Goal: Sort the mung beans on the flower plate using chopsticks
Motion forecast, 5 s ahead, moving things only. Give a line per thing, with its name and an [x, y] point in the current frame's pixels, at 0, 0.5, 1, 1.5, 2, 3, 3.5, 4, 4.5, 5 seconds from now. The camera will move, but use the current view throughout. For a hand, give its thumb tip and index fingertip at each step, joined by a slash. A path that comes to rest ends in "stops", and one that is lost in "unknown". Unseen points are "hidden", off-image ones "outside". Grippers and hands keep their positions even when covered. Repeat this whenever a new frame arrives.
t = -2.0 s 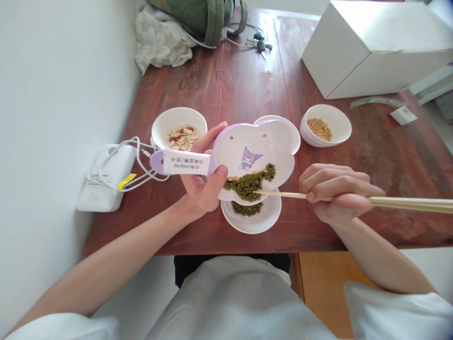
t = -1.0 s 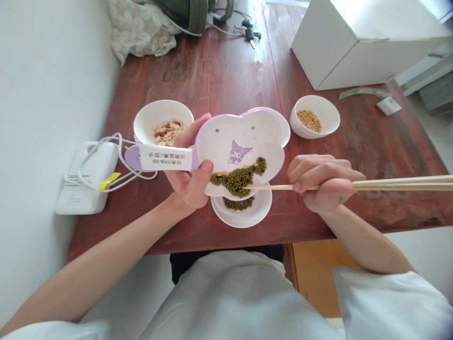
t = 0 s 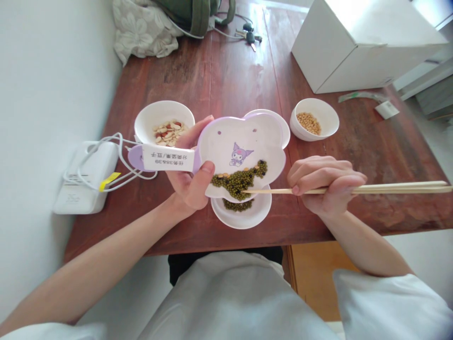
pair of wooden chopsticks: [338, 190] [338, 193] [336, 195] [336, 197] [334, 191] [339, 189] [339, 179] [333, 191] [331, 191] [318, 199]
left hand: [212, 167]/[204, 148] [212, 168]/[202, 146] [210, 171]/[204, 152] [210, 172]/[209, 153] [211, 171]/[209, 146] [217, 171]/[207, 152] [218, 168]/[214, 159] [217, 170]/[214, 157] [219, 171]/[207, 133] [221, 168]/[212, 142]
right hand: [351, 185]/[295, 201] [340, 186]/[297, 202] [339, 187]/[298, 204] [339, 190]/[297, 208] [355, 182]/[302, 200] [357, 184]/[301, 202] [373, 170]/[308, 193] [330, 198]/[295, 203] [337, 193]/[292, 201] [300, 213]/[276, 200]

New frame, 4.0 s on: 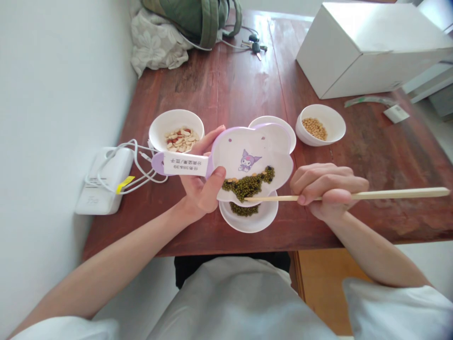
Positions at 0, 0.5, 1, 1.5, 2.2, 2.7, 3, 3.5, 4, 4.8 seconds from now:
pair of wooden chopsticks: [340, 196] [337, 196] [325, 204] [305, 219] [328, 210] [329, 213] [326, 208] [327, 211] [323, 212] [334, 206]
left hand: [226, 174]/[222, 163] [228, 175]/[216, 139] [230, 173]/[221, 148] [226, 175]/[221, 153] [226, 173]/[223, 153] [228, 175]/[217, 133] [228, 173]/[224, 143] [228, 174]/[220, 135] stops
right hand: [337, 204]/[302, 208] [343, 199]/[299, 206] [307, 217]/[283, 204] [280, 254]/[269, 220] [317, 225]/[283, 205] [309, 219]/[282, 210] [310, 214]/[282, 205] [304, 216]/[283, 208] [295, 218]/[279, 205] [313, 206]/[289, 200]

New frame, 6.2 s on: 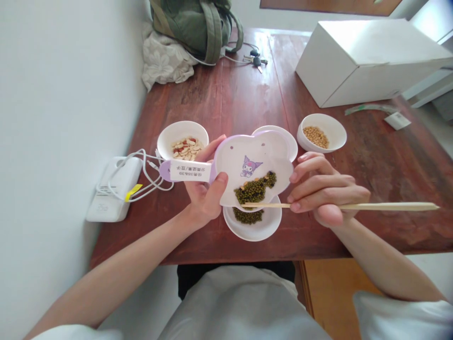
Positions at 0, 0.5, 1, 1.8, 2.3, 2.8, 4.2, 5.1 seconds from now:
pair of wooden chopsticks: [334, 207] [336, 200] [334, 196] [331, 193] [327, 188] [336, 184] [326, 194] [349, 187]
left hand: [229, 180]/[217, 144] [225, 178]/[224, 147] [221, 175]/[216, 138] [216, 182]/[209, 143] [216, 179]/[212, 141] [217, 174]/[217, 143] [219, 178]/[214, 139] [219, 177]/[212, 136]
right hand: [323, 221]/[292, 212] [335, 214]/[295, 209] [321, 209]/[290, 206] [321, 215]/[290, 206] [315, 208]/[289, 198] [332, 195]/[297, 196] [311, 215]/[286, 205] [354, 198]/[308, 198]

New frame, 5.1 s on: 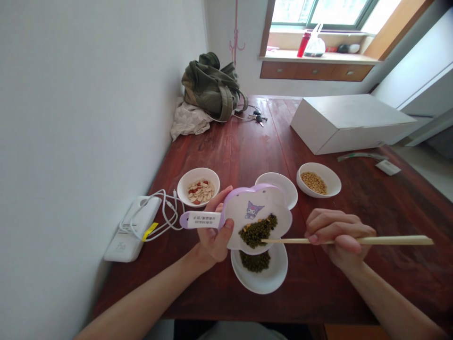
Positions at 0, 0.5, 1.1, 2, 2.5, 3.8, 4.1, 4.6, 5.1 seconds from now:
pair of wooden chopsticks: [343, 241] [339, 246] [345, 266] [341, 269] [340, 266] [328, 251] [330, 248] [330, 252] [327, 252]
right hand: [347, 253]/[311, 248] [331, 260]/[303, 250] [332, 292]/[302, 262] [320, 283]/[299, 265] [326, 279]/[300, 266] [318, 266]/[296, 257] [326, 261]/[301, 254] [317, 267]/[296, 257] [324, 271]/[294, 254]

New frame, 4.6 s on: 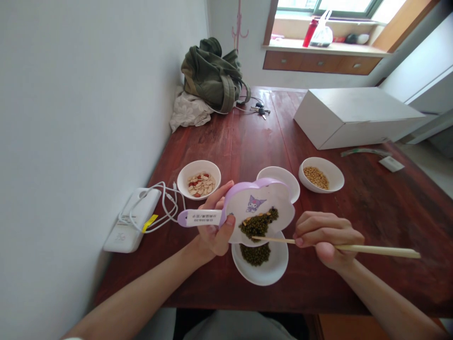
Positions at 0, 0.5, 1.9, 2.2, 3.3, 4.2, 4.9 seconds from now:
pair of wooden chopsticks: [334, 246] [332, 246] [328, 249] [329, 250] [351, 237] [334, 239] [330, 234]
left hand: [234, 221]/[231, 183] [234, 220]/[231, 182] [235, 220]/[232, 182] [234, 219]/[234, 188] [235, 215]/[232, 182] [235, 208]/[234, 181] [238, 201]/[242, 185]
right hand: [321, 261]/[298, 250] [329, 265]/[296, 248] [317, 275]/[290, 252] [321, 276]/[294, 255] [347, 242]/[314, 237] [320, 251]/[296, 243] [318, 248]/[295, 242]

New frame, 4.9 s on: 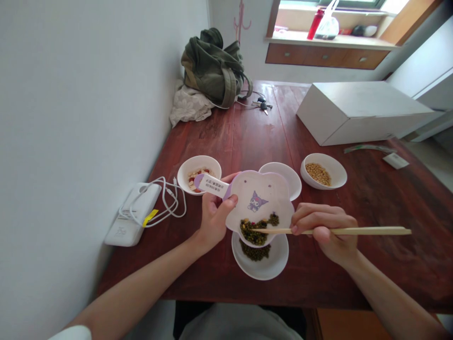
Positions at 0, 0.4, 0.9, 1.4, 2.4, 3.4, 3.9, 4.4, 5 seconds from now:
pair of wooden chopsticks: [331, 230] [330, 231] [339, 203] [313, 207] [333, 209] [325, 211] [340, 215] [340, 223] [340, 222]
left hand: [238, 196]/[242, 181] [239, 197]/[244, 179] [239, 199]/[243, 177] [240, 202]/[244, 180] [241, 204]/[243, 178] [241, 203]/[245, 182] [240, 205]/[243, 178] [241, 205]/[244, 177] [238, 210]/[237, 180]
right hand: [319, 244]/[295, 238] [319, 243]/[296, 240] [302, 206]/[291, 227] [264, 208]/[276, 234] [296, 232]/[297, 246] [287, 242]/[291, 237] [324, 256]/[311, 245] [303, 261]/[298, 247] [309, 258]/[307, 246]

